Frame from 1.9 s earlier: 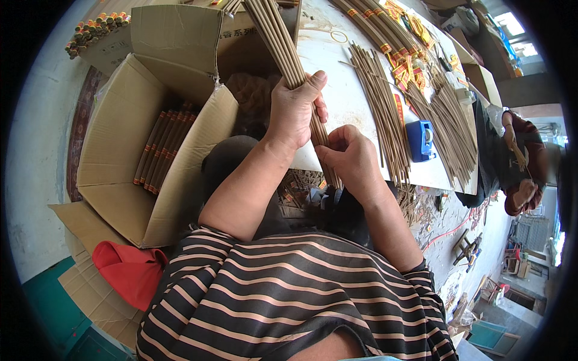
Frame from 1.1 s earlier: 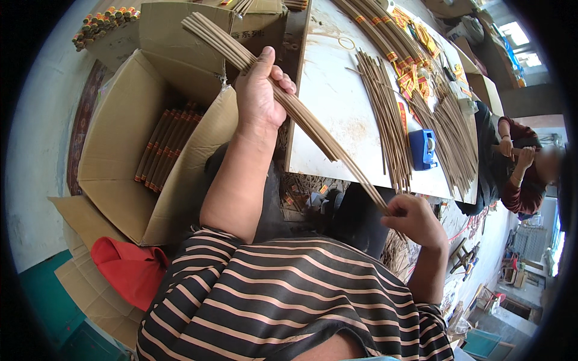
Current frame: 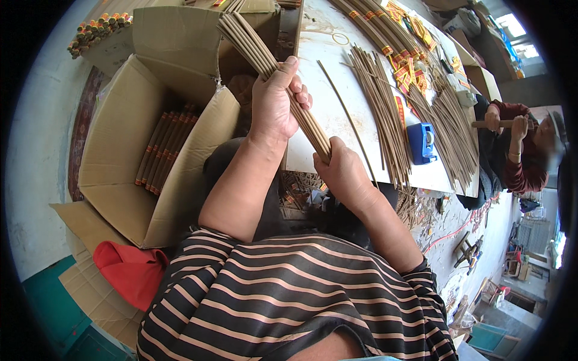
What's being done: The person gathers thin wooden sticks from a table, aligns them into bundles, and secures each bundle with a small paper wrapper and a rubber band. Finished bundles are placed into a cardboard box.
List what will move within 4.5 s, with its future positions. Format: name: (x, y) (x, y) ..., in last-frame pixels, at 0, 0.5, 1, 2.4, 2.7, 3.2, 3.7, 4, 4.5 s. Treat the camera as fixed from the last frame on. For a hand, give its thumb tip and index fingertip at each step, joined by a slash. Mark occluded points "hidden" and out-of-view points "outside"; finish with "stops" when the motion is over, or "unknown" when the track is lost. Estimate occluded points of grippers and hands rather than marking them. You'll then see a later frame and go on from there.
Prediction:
bundle of thin wooden sticks: (287, 92) (287, 87) (292, 90) (306, 99) (294, 99) (290, 104) (389, 87) (400, 93) (391, 91)
left hand: (294, 59)/(290, 82) (302, 63)/(299, 91) (302, 64)/(303, 88) (321, 77)/(313, 96) (309, 68)/(306, 85) (287, 53)/(281, 77) (454, 108)/(431, 109) (443, 115)/(429, 118) (434, 109)/(420, 113)
right hand: (316, 157)/(330, 156) (317, 147)/(335, 138) (323, 151)/(331, 146) (329, 151)/(326, 148) (312, 162)/(326, 163) (312, 172)/(326, 172) (342, 134)/(350, 121) (344, 130)/(342, 113) (344, 128)/(342, 116)

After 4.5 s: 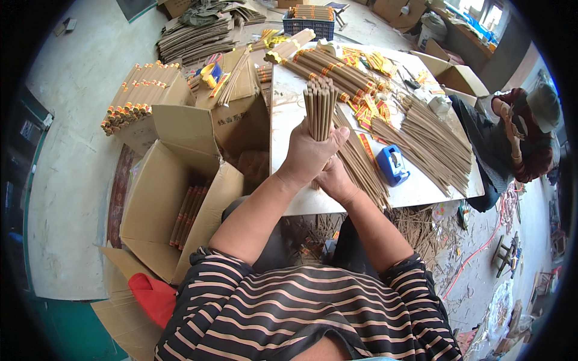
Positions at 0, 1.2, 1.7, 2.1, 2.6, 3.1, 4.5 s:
bundle of thin wooden sticks: (320, 134) (301, 140) (304, 141) (309, 136) (289, 135) (303, 149) (371, 190)
left hand: (345, 132)/(333, 140) (338, 134)/(321, 146) (340, 139)/(326, 149) (338, 133)/(325, 140) (314, 119)/(298, 127) (333, 151)/(320, 157) (345, 215)/(341, 202)
right hand: (303, 173)/(301, 165) (298, 175)/(304, 165) (297, 174)/(300, 161) (298, 172)/(302, 162) (297, 190)/(303, 185) (301, 179)/(301, 163) (374, 162)/(375, 178)

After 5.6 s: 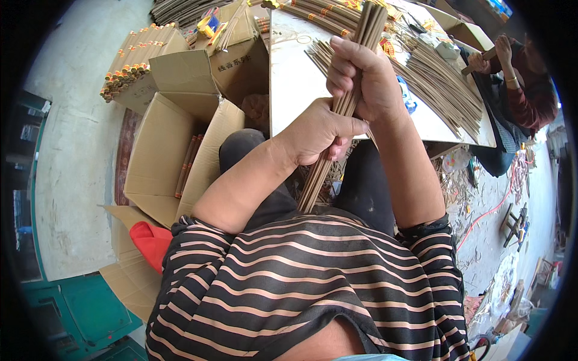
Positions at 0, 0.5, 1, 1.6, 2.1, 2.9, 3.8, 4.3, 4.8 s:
bundle of thin wooden sticks: (344, 106) (281, 85) (276, 87) (262, 94) (259, 94) (261, 96) (262, 93) (270, 96) (272, 97)
single thin wooden stick: hidden hidden hidden hidden hidden hidden (323, 80) (339, 86) (276, 80)
left hand: (365, 129)/(358, 128) (289, 59)/(284, 71) (267, 58)/(270, 72) (247, 64)/(252, 77) (243, 65)/(248, 77) (242, 65)/(246, 80) (251, 66)/(252, 82) (257, 65)/(262, 81) (255, 66)/(265, 81)
right hand: (341, 35)/(350, 55) (288, 143)/(297, 141) (302, 139)/(312, 137) (303, 134)/(307, 134) (311, 137)/(311, 131) (317, 133)/(316, 129) (335, 113)/(342, 116) (364, 114)/(370, 117) (317, 118)/(313, 107)

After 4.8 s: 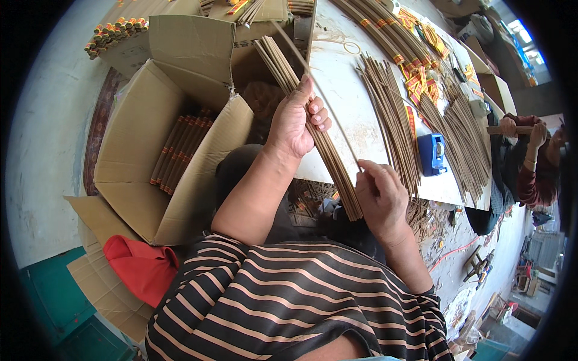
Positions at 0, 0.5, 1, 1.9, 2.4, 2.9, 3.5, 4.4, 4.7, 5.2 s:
bundle of thin wooden sticks: (312, 125) (308, 124) (308, 122) (307, 127) (307, 124) (304, 124) (310, 126) (386, 105) (388, 102) (361, 114)
single thin wooden stick: (325, 105) (318, 115) (313, 116) (315, 119) hidden hidden hidden hidden hidden hidden
left hand: (301, 74)/(307, 98) (288, 70)/(299, 97) (287, 72)/(299, 94) (287, 74)/(299, 98) (291, 73)/(301, 97) (304, 80)/(298, 98) (316, 88)/(309, 97) (439, 138)/(414, 128) (437, 134)/(414, 129) (402, 20)/(385, 50)
right hand: (363, 175)/(364, 162) (351, 185)/(352, 169) (349, 188)/(349, 168) (348, 194)/(342, 170) (346, 195)/(342, 172) (343, 192)/(340, 172) (308, 177)/(318, 177) (335, 134)/(336, 117) (334, 137)/(331, 119) (337, 187)/(348, 184)

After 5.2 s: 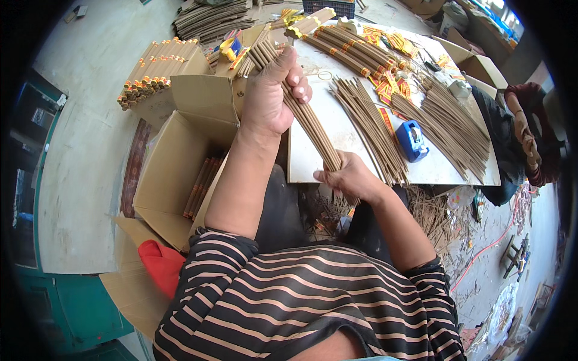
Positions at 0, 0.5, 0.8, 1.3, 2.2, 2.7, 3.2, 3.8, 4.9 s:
bundle of thin wooden sticks: (302, 110) (306, 143) (304, 135) (306, 134) (324, 112) (327, 103) (321, 114) (365, 147) (384, 163)
left hand: (286, 48)/(287, 67) (283, 56)/(283, 78) (281, 51)/(274, 84) (285, 60)/(279, 89) (359, 96)/(344, 103) (355, 95)/(340, 100) (348, 115)/(336, 124) (382, 171)/(366, 167) (379, 201)/(371, 193)
right hand: (315, 174)/(326, 173) (316, 206)/(321, 208) (313, 193)/(322, 191) (322, 188)/(328, 187) (316, 143)/(323, 140) (317, 142)/(322, 138) (314, 154)/(318, 149) (396, 123)/(380, 102) (394, 121)/(398, 145)

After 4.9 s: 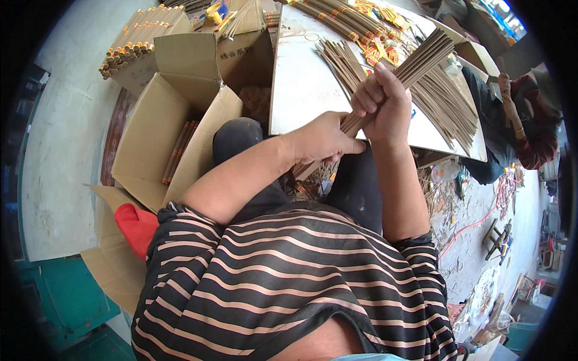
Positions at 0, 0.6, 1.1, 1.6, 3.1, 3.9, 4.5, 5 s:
bundle of thin wooden sticks: (370, 108) (361, 101) (315, 87) (305, 80) stops
red and yellow paper wrapper: hidden hidden hidden (378, 75) (382, 88) hidden hidden hidden
left hand: (365, 149)/(357, 142) (354, 139)/(349, 130) (329, 110)/(321, 113) (319, 102)/(312, 106) (317, 105)/(306, 110) stops
right hand: (382, 65)/(386, 89) (355, 67)/(363, 87) (387, 51)/(387, 57) (377, 84)/(382, 83) (381, 78)/(384, 80) (389, 68)/(392, 71) (376, 81)/(378, 82) (372, 85)/(374, 86)

